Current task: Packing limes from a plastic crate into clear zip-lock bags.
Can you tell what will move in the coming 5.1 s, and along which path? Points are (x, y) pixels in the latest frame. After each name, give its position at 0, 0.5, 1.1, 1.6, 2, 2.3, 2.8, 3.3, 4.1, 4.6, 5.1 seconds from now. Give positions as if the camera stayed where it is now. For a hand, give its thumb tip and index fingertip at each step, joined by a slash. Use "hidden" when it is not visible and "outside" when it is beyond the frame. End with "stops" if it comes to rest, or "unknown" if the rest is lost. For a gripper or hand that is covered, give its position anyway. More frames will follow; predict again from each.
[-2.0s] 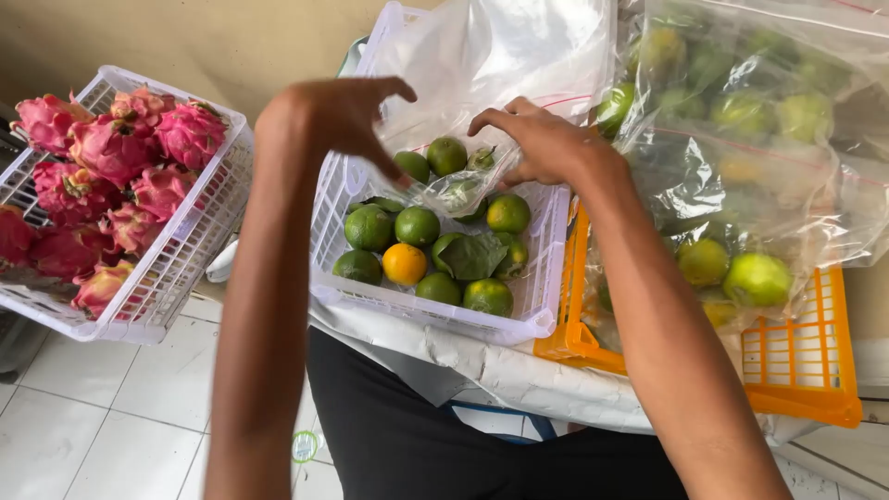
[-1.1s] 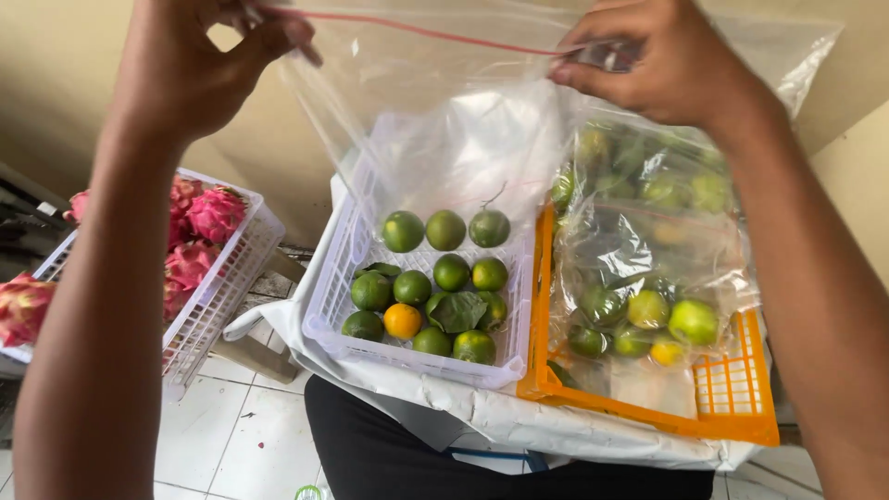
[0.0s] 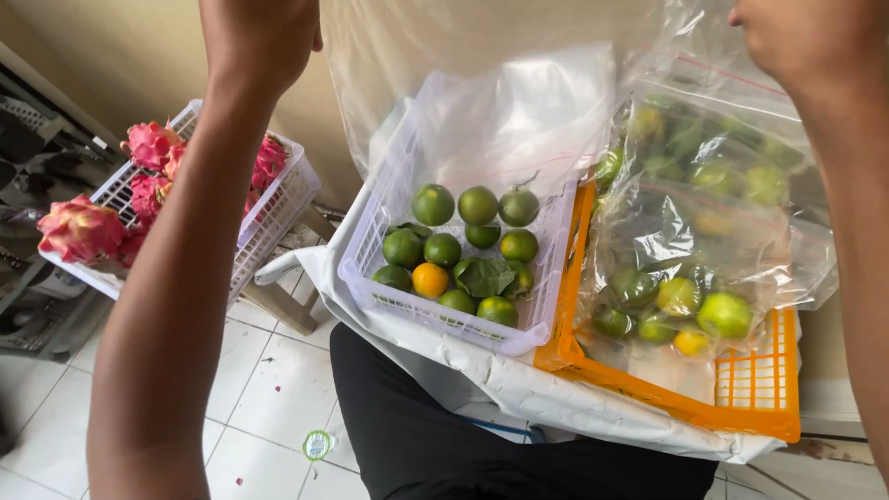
clear zip-lock bag with three limes: (494, 91) (501, 88) (533, 143) (529, 139) (537, 136) (532, 137) (531, 137) (532, 139) (528, 138) (522, 138) (520, 139)

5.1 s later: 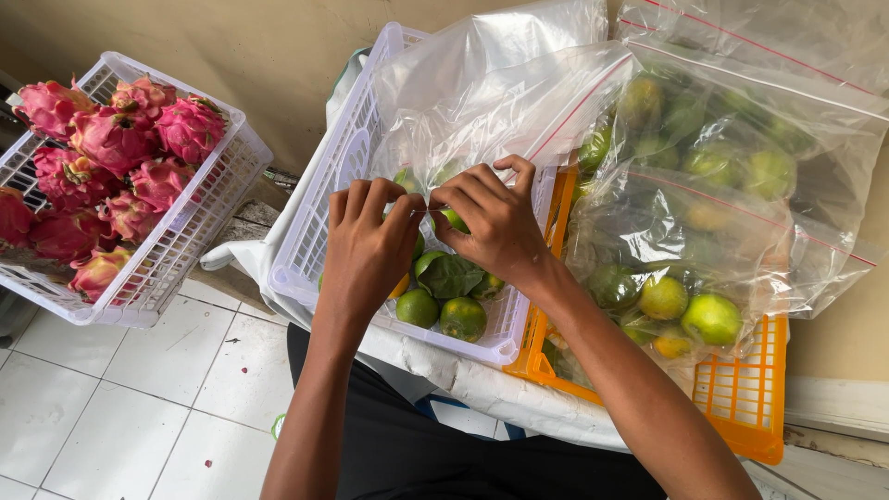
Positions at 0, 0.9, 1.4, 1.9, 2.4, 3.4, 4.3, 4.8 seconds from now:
clear zip-lock bag with three limes: (481, 142) (479, 140) (479, 138) (477, 140) (470, 138) (469, 144) (461, 146) (460, 148)
left hand: (414, 207)/(415, 210) (407, 205)/(400, 201) (415, 207)/(414, 207) (415, 205)/(413, 209) (405, 206)/(399, 198) (419, 208)/(416, 210) stops

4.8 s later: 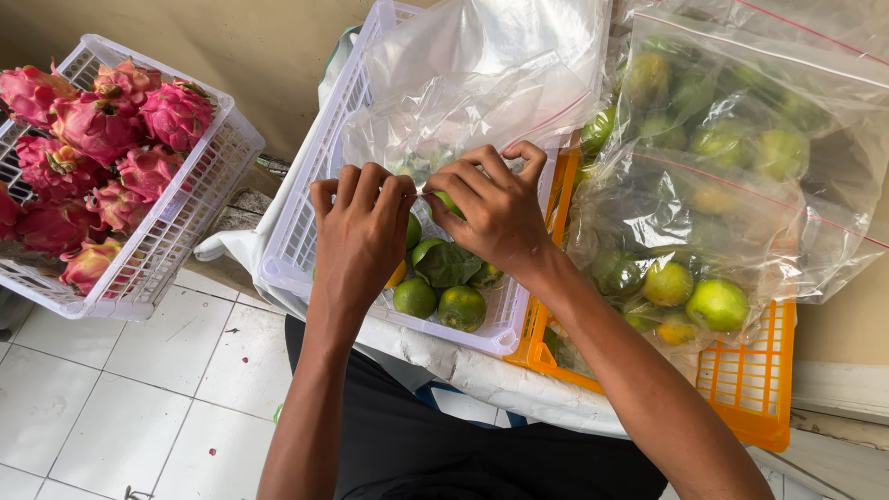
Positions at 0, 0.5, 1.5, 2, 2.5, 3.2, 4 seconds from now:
clear zip-lock bag with three limes: (456, 129) (447, 132) (439, 135) (433, 138) (429, 142) (424, 146) (421, 149)
right hand: (426, 182)/(431, 186) (424, 181)/(428, 177) (434, 179)/(429, 179) (431, 179)/(430, 180) (431, 177)/(430, 187) (433, 174)/(434, 181) (435, 187)/(442, 171)

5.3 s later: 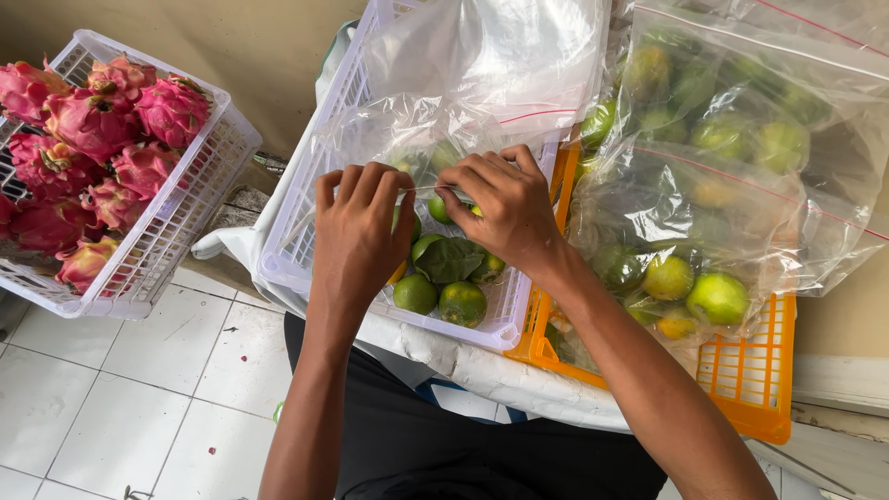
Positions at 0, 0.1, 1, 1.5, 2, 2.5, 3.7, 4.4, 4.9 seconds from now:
left hand: (410, 192)/(406, 189) (420, 198)/(417, 188) (408, 187)/(405, 189) (407, 185)/(405, 186) (420, 196)/(420, 200) (408, 182)/(400, 191) (421, 194)/(414, 190) (418, 186)/(407, 200) (423, 193)/(420, 208)
right hand: (437, 182)/(436, 180) (438, 184)/(434, 180) (437, 185)/(438, 181) (440, 181)/(441, 182) (432, 191)/(431, 191) (431, 194)/(435, 191) (447, 183)/(448, 188) (437, 189)/(447, 193) (432, 200)/(443, 198)

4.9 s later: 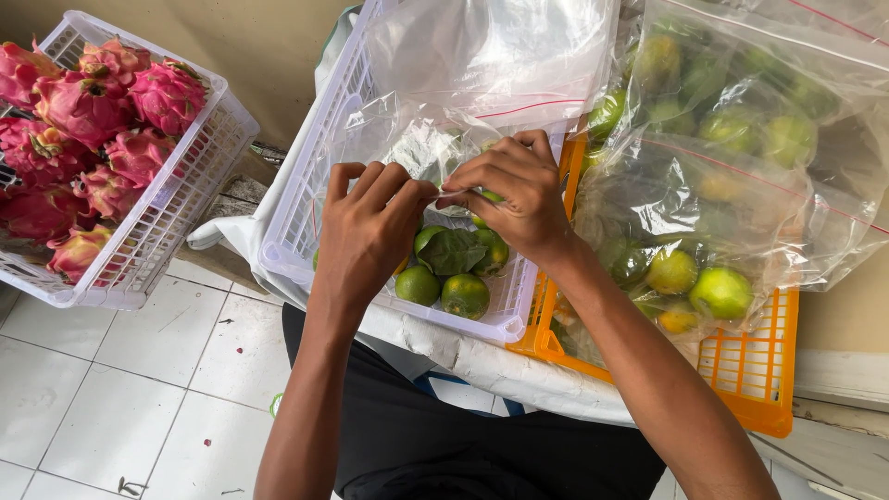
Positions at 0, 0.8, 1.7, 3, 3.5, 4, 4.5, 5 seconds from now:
clear zip-lock bag with three limes: (424, 147) (422, 145) (444, 134) (441, 20) outside outside (463, 42) (453, 88)
left hand: (429, 183)/(426, 198) (428, 182)/(418, 186) (416, 168)/(402, 187) outside outside outside (321, 47)/(324, 26) (333, 69)/(359, 108)
right hand: (437, 190)/(450, 189) (440, 171)/(448, 174) (558, 106)/(535, 102) outside outside outside outside (547, 88)/(547, 102)

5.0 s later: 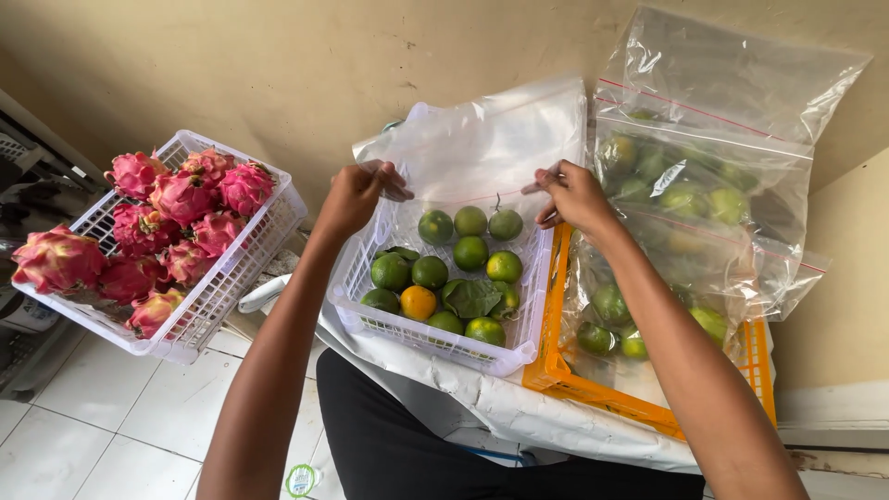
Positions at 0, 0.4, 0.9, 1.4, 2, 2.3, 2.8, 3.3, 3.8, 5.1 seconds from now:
clear zip-lock bag with three limes: (472, 174) (470, 183) (470, 197) (464, 194) (652, 165) (776, 167) (729, 173) (713, 176) stops
left hand: (396, 161)/(410, 186) (391, 179)/(402, 196) (436, 255)/(408, 219) (376, 187)/(390, 176) (564, 137)/(604, 90) (664, 175)/(740, 99) (669, 106)/(684, 82) (711, 218)/(732, 161) (688, 155)/(681, 96) (438, 282)/(429, 256)
right hand: (539, 171)/(539, 181) (548, 197)/(552, 193) (516, 247)/(538, 195) (553, 188)/(552, 192) (810, 181)/(834, 142) outside (852, 150)/(873, 130) (775, 184)/(810, 143) (756, 150)/(795, 102) (480, 277)/(473, 245)

